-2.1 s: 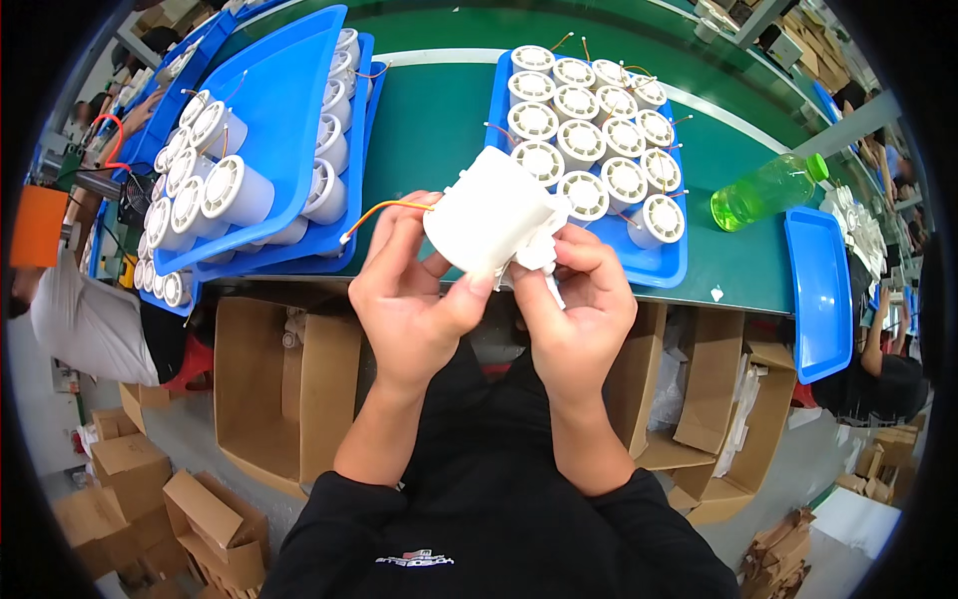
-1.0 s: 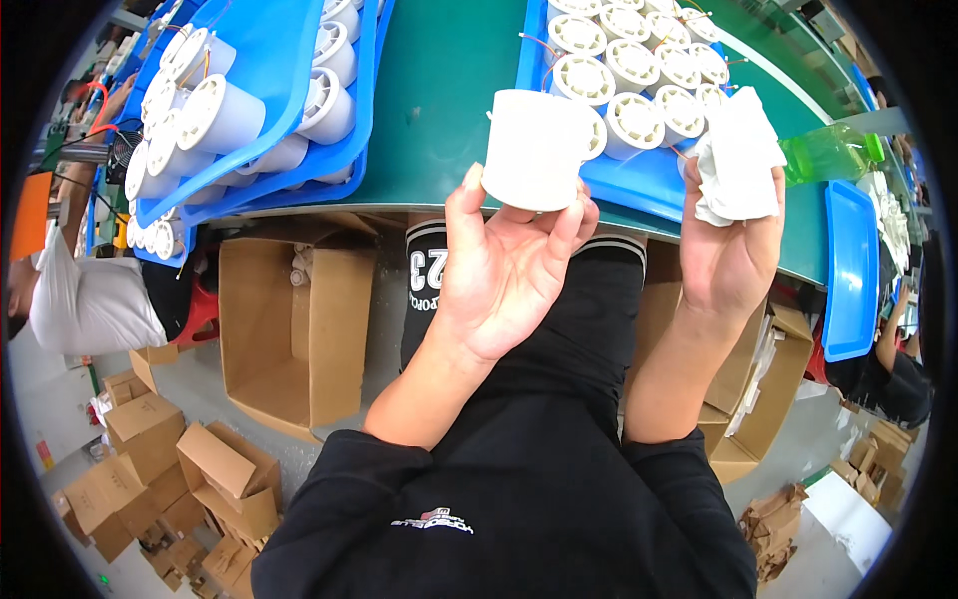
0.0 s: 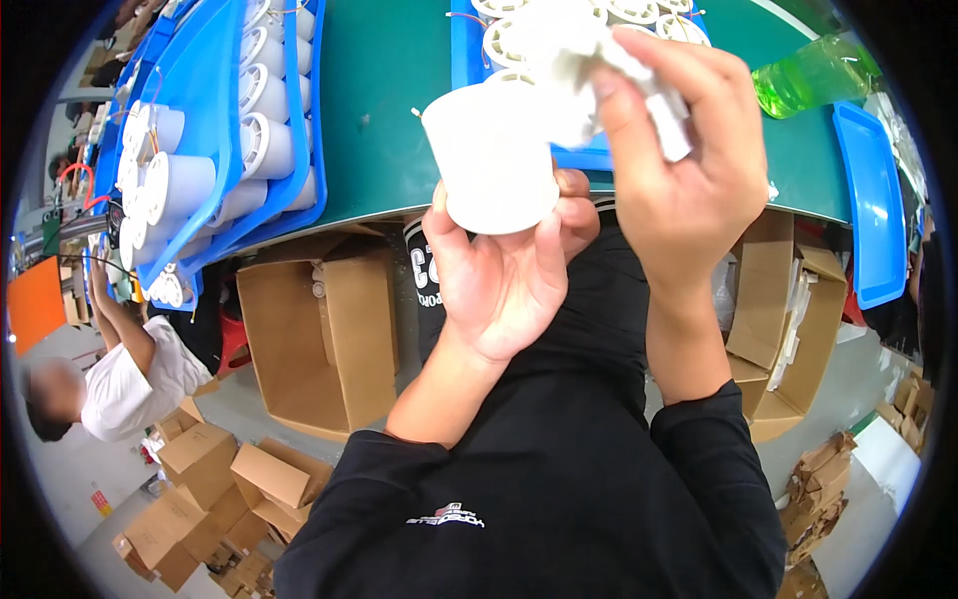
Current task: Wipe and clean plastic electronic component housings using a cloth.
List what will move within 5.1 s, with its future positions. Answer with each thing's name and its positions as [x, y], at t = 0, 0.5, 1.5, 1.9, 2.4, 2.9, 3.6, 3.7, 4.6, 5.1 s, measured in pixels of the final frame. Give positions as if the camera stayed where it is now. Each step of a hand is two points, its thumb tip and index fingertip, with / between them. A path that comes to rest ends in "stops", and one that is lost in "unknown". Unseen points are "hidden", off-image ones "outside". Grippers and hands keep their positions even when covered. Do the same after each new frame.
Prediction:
white wiping cloth: [599, 82] [681, 130] [632, 299] [682, 178] [716, 199] [734, 216] [735, 246] [733, 249] [704, 233] [762, 327]
white cylindrical housing with wire: [493, 157] [434, 188] [592, 227] [580, 220] [620, 234] [659, 146] [658, 110] stops
blue tray filled with white housings: [576, 45] [576, 45] [576, 45] [576, 45] [576, 45] [576, 45] [576, 45] [576, 45] [600, 29] [604, 31]
left hand: [454, 184]/[550, 136] [464, 198]/[517, 173] [542, 269]/[570, 274] [544, 269]/[559, 276] [581, 286]/[610, 306] [615, 176]/[672, 138] [538, 89]/[547, 8] [401, 91]/[374, 16] [506, 170]/[489, 140] [514, 142]/[465, 96]
right hand: [608, 89]/[611, 48] [698, 139]/[718, 110] [625, 299]/[656, 250] [693, 177]/[706, 154] [729, 202]/[743, 184] [747, 218]/[761, 203] [747, 245]/[757, 229] [750, 249]/[758, 232] [728, 220]/[706, 172] [792, 299]/[784, 268]

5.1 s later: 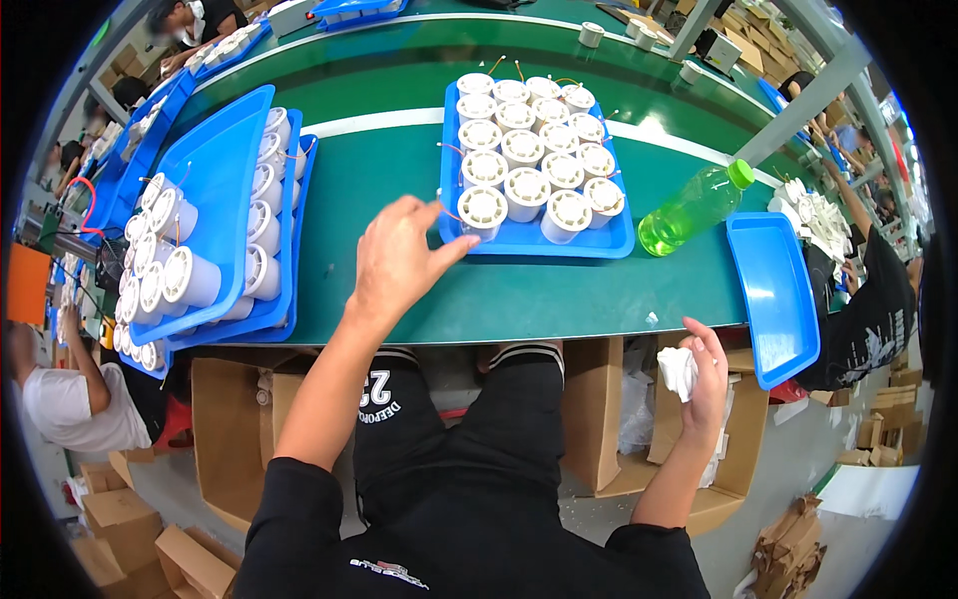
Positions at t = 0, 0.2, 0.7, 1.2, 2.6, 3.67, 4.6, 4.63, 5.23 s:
white wiping cloth: [678, 370] [647, 378] [629, 384] [616, 387] [532, 198] [498, 212] [617, 222] [616, 223] [586, 227]
white cylindrical housing with wire: [172, 216] [172, 216] [172, 216] [172, 216] [317, 49] [503, 269] [436, 230] [434, 232] [420, 246]
blue tray filled with white housings: [533, 165] [550, 142] stops
left hand: [468, 246]/[437, 211] [485, 223]/[458, 183] [498, 210]/[482, 172] [520, 198]/[516, 182] [311, 94]/[295, 24] [496, 308]/[465, 230] [389, 249]/[453, 235] [389, 249]/[453, 234] [392, 257]/[457, 243]
right hand: [697, 337]/[686, 320] [667, 346]/[657, 328] [645, 352]/[637, 334] [632, 357]/[623, 338] [559, 237]/[571, 189] [514, 258]/[519, 229] [628, 233]/[634, 203] [627, 234]/[633, 204] [594, 239]/[601, 217]

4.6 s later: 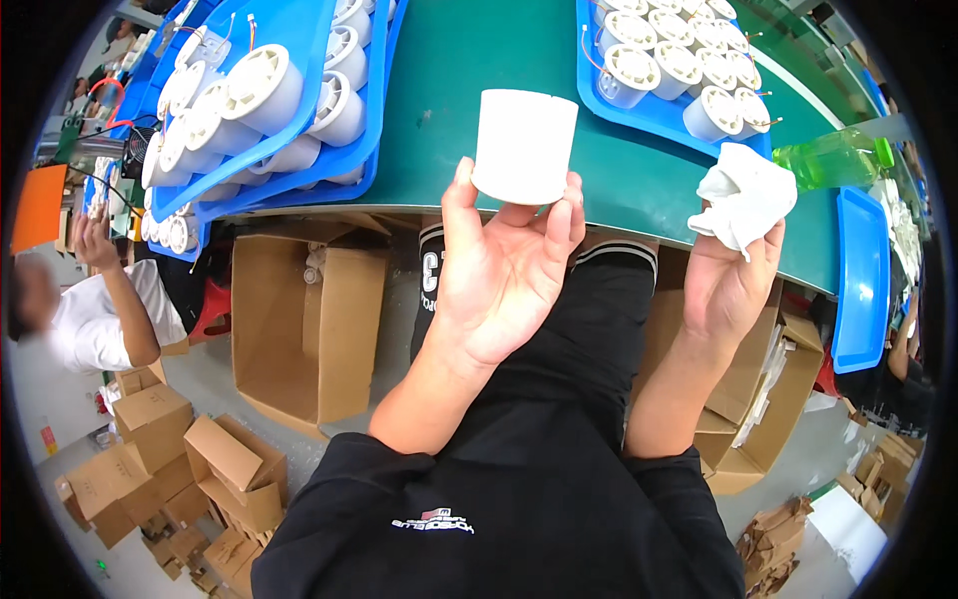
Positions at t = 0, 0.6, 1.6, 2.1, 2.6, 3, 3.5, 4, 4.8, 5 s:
white wiping cloth: [744, 198] [713, 191] [659, 212] [664, 220] [668, 229] [675, 227] [707, 256] [731, 290] [726, 446] [711, 439]
white cylindrical housing with wire: [524, 147] [503, 161] [570, 197] [577, 203] [465, 165] [429, 236] [690, 120] [643, 98] [619, 93] [619, 93]
blue plastic tray: [861, 279] [861, 279] [861, 279] [861, 279] [861, 279] [861, 279] [861, 279] [861, 279] [860, 285] [874, 307]
left hand: [462, 166]/[552, 160] [464, 174]/[556, 176] [572, 253]/[514, 171] [572, 260]/[520, 184] [416, 189]/[524, 148] [499, 208]/[510, 211] [689, 136]/[695, 75] [671, 106]/[683, 78] [833, 341]/[821, 348] [832, 350]/[816, 349]
right hand: [755, 219]/[766, 182] [719, 212]/[732, 186] [671, 232]/[681, 202] [676, 240]/[686, 213] [679, 244]/[692, 221] [688, 244]/[697, 221] [715, 269]/[724, 252] [735, 302]/[744, 290] [727, 452]/[734, 445] [711, 445]/[717, 440]

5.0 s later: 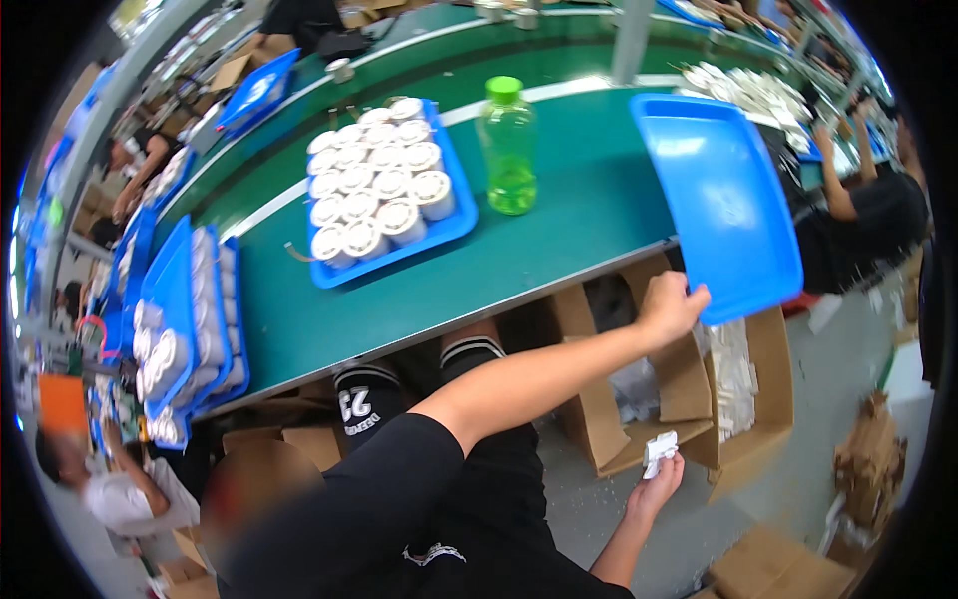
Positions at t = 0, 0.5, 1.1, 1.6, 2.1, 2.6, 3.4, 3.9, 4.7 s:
white wiping cloth: [660, 451] [595, 426] [567, 407] [485, 363] [358, 349] [264, 340] [336, 374] [321, 344] [337, 299]
white cylindrical housing with wire: [171, 353] [171, 353] [171, 353] [169, 354] [133, 324] [273, 349] [314, 373] [304, 372] [295, 312]
blue plastic tray: [718, 202] [422, 23] [352, 177] [318, 211] stops
left hand: [703, 287]/[689, 301] [279, 134]/[310, 160] [319, 229]/[316, 249] [173, 352]/[156, 329] [146, 348]/[129, 305] [281, 385]/[251, 356] [324, 398]/[292, 355] [271, 390]/[320, 364] [261, 335]/[316, 310]
right hand: [664, 456]/[668, 448] [605, 428]/[607, 419] [573, 411]/[576, 397] [498, 368]/[495, 348] [372, 355]/[367, 336] [284, 344]/[257, 330] [326, 392]/[337, 367] [317, 370]/[322, 350] [347, 314]/[349, 307]

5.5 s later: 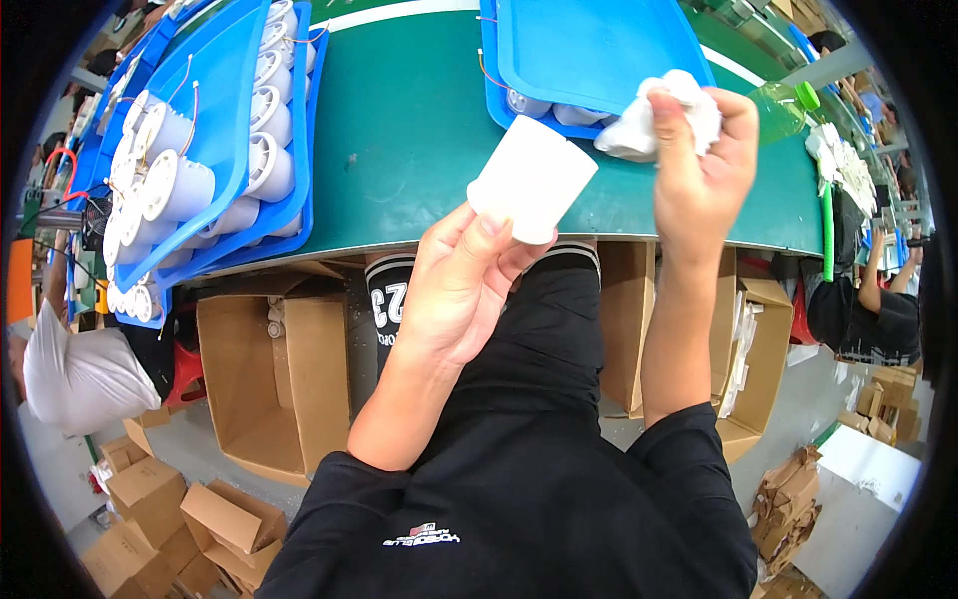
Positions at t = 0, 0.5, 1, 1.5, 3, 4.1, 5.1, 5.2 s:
white wiping cloth: [662, 120] [705, 154] [691, 228] [616, 258] [605, 235] [656, 168] [625, 191] [600, 190]
white cylindrical housing with wire: [533, 178] [527, 163] [566, 178] [603, 194] [552, 154] outside outside outside
left hand: [491, 205]/[527, 181] [476, 189]/[521, 165] [559, 224]/[503, 150] [546, 229]/[559, 204] [467, 146]/[582, 172] outside [175, 112]/[166, 85] [172, 130]/[160, 94]
right hand: [654, 100]/[683, 98] [726, 149]/[733, 124] [670, 241]/[720, 205] [611, 252]/[627, 214] [600, 237]/[616, 212] [668, 178]/[667, 152] [643, 202]/[643, 166] [619, 201]/[619, 165]

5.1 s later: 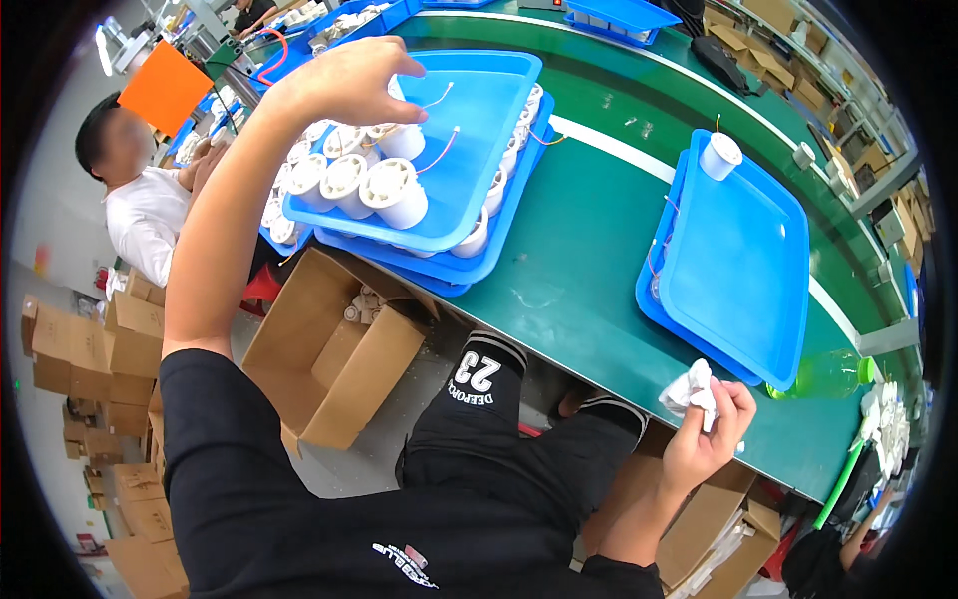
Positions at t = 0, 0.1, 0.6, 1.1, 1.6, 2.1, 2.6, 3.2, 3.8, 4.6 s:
white wiping cloth: [690, 392] [674, 384] [647, 274] [686, 336] [687, 315] [779, 308] [741, 316] [754, 339] [760, 357] [753, 401]
white cylindrical housing with wire: [398, 135] [397, 130] [548, 102] [652, 284] [637, 296] [633, 256] [617, 235] [643, 236] [674, 273] [781, 245]
left hand: [416, 124]/[415, 88] [403, 132]/[404, 88] [517, 158]/[510, 67] [636, 333]/[622, 254] [609, 311]/[632, 285] [573, 241]/[636, 259] [564, 224]/[658, 261] [633, 272]/[624, 221] [651, 311]/[646, 271] [765, 258]/[787, 242]
right hand: [698, 406]/[712, 381] [682, 398]/[696, 374] [636, 290]/[691, 277] [668, 330]/[719, 337] [668, 321]/[696, 309] [800, 328]/[804, 286] [755, 324]/[770, 318] [768, 352]/[782, 340] [773, 372]/[784, 352] [757, 412]/[774, 407]

